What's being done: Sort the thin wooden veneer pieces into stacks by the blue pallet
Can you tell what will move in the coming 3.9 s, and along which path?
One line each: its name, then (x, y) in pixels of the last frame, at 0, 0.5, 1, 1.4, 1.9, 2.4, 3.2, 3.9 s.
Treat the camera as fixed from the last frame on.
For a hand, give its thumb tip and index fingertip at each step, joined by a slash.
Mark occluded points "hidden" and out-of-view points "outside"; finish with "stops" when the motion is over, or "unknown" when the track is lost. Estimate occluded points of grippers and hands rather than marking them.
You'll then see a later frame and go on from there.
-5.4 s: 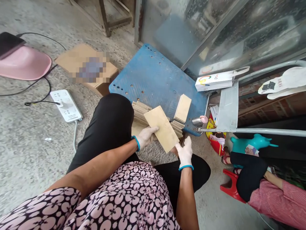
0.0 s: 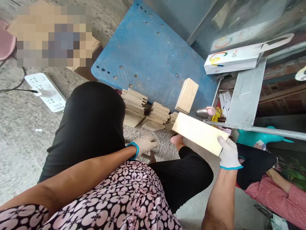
thin wooden veneer piece: (200, 134) (195, 99) (190, 96) (188, 95) stops
thin wooden veneer piece: hidden hidden hidden hidden hidden hidden (172, 130) (170, 137)
right hand: (217, 137)/(215, 134) (198, 107)/(194, 106) (191, 105)/(185, 102) (189, 107)/(184, 107) (188, 115)/(187, 117) (176, 132)/(176, 129) (172, 136)/(174, 132) (176, 139)/(175, 140)

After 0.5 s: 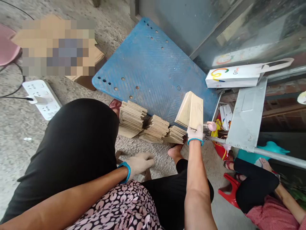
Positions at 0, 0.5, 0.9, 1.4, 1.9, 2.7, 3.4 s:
thin wooden veneer piece: (197, 112) (192, 109) (190, 108) stops
thin wooden veneer piece: hidden hidden hidden hidden hidden (171, 144) (169, 152)
right hand: (199, 121)/(195, 119) (192, 118)/(186, 115) (189, 120)/(184, 120) (189, 128)/(187, 130) (176, 145)/(175, 142) (170, 150)/(173, 145) (174, 154)/(174, 154)

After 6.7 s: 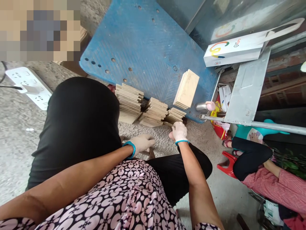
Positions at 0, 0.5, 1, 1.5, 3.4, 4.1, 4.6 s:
thin wooden veneer piece: (172, 121) (169, 127) (173, 135) (200, 115) (188, 90) stops
right hand: (173, 127)/(174, 127) (165, 131)/(166, 130) (177, 136)/(176, 135) (212, 123)/(210, 121) (187, 103)/(182, 106) (196, 105)/(189, 109) (210, 114)/(195, 111)

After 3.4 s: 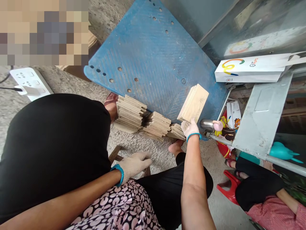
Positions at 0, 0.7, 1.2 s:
right hand: (193, 118)/(187, 120) (202, 122)/(194, 125) (219, 137)/(201, 132)

